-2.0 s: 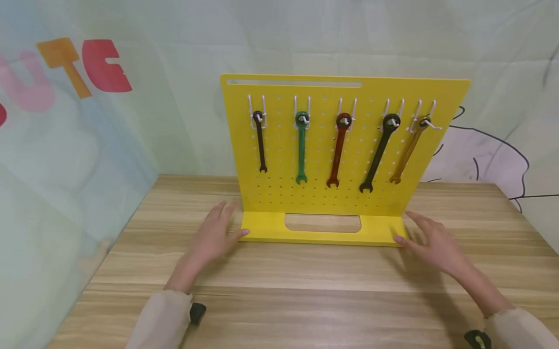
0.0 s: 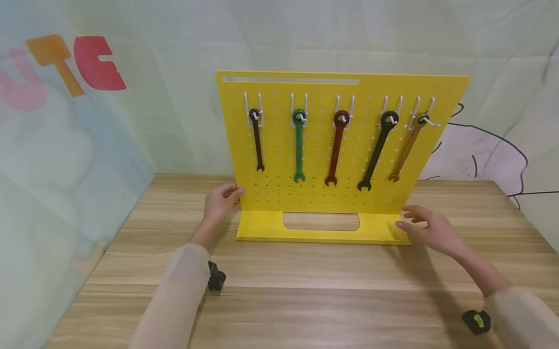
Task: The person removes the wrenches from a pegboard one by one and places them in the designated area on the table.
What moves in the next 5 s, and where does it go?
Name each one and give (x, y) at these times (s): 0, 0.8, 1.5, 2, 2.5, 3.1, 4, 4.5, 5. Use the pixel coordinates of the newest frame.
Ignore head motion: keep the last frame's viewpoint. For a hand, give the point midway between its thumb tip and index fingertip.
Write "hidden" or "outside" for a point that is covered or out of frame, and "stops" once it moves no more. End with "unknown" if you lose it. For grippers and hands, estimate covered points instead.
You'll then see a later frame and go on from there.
gold wrench: (408, 147) (408, 147) (407, 149) (411, 152) (413, 156) (420, 158) (428, 171) (405, 203) (374, 227)
right hand: (387, 214) (399, 161) (397, 147) (396, 150) (401, 151) (406, 154) (413, 165) (392, 195) (363, 217)

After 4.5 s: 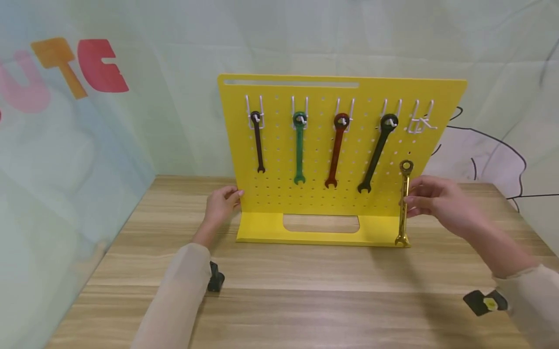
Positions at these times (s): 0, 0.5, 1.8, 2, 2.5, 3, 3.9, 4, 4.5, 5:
gold wrench: (404, 205) (374, 229) (300, 270) (293, 274) (277, 284) stops
right hand: (392, 197) (362, 219) (288, 258) (281, 262) (267, 270) (265, 271) (282, 260) (285, 258) (308, 235) (333, 209)

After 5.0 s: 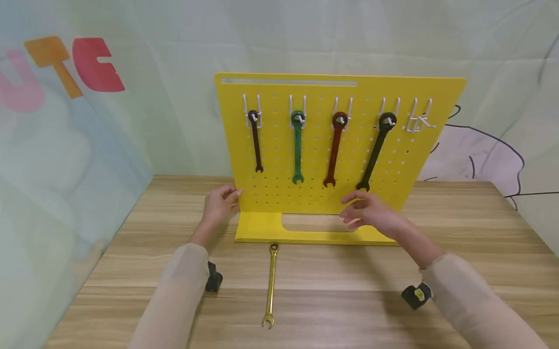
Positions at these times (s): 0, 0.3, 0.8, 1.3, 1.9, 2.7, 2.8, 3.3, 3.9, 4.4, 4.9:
large black wrench: (375, 153) (375, 153) (375, 153) (375, 153) (375, 153) (378, 158) (378, 159) (379, 161) (380, 162) (382, 163) (384, 166)
right hand: (332, 208) (343, 196) (361, 174) (370, 157) (367, 151) (366, 154) (366, 154) (368, 155) (369, 155) stops

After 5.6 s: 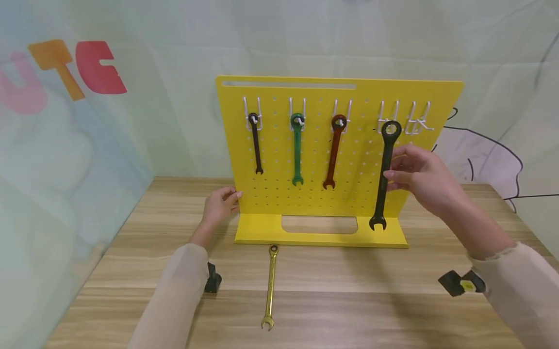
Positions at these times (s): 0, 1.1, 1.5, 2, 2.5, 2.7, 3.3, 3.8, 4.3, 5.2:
large black wrench: (384, 174) (348, 230) (328, 249) (313, 260) (305, 273) (303, 280) (298, 295) stops
right hand: (372, 169) (335, 217) (317, 233) (302, 244) (294, 254) (291, 262) (287, 276) (287, 276) (293, 269) (307, 237)

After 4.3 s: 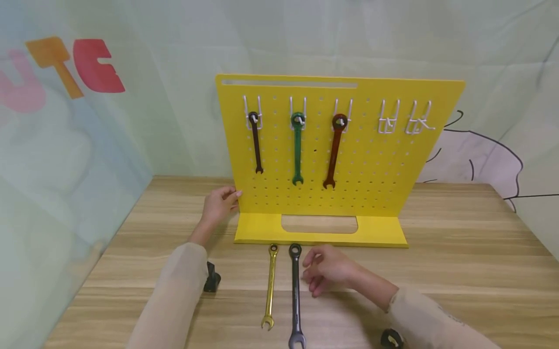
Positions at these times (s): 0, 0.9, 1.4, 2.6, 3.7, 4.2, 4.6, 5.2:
right hand: (293, 269) (307, 237) (318, 208) (331, 159) (327, 156) stops

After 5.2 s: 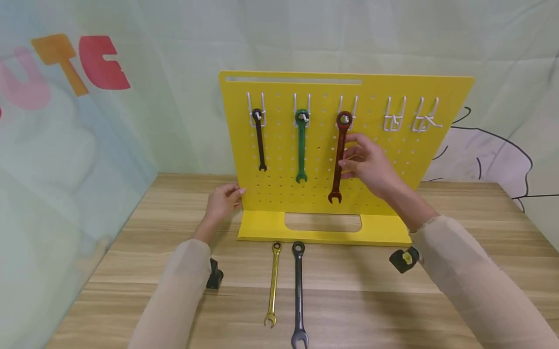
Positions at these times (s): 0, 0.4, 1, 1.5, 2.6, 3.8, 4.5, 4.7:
red wrench: (340, 157) (341, 158) (342, 158) (345, 158) (351, 166) (346, 223) (334, 264) (331, 273)
right hand: (329, 153) (329, 153) (329, 152) (333, 152) (338, 161) (334, 215) (322, 250) (318, 258)

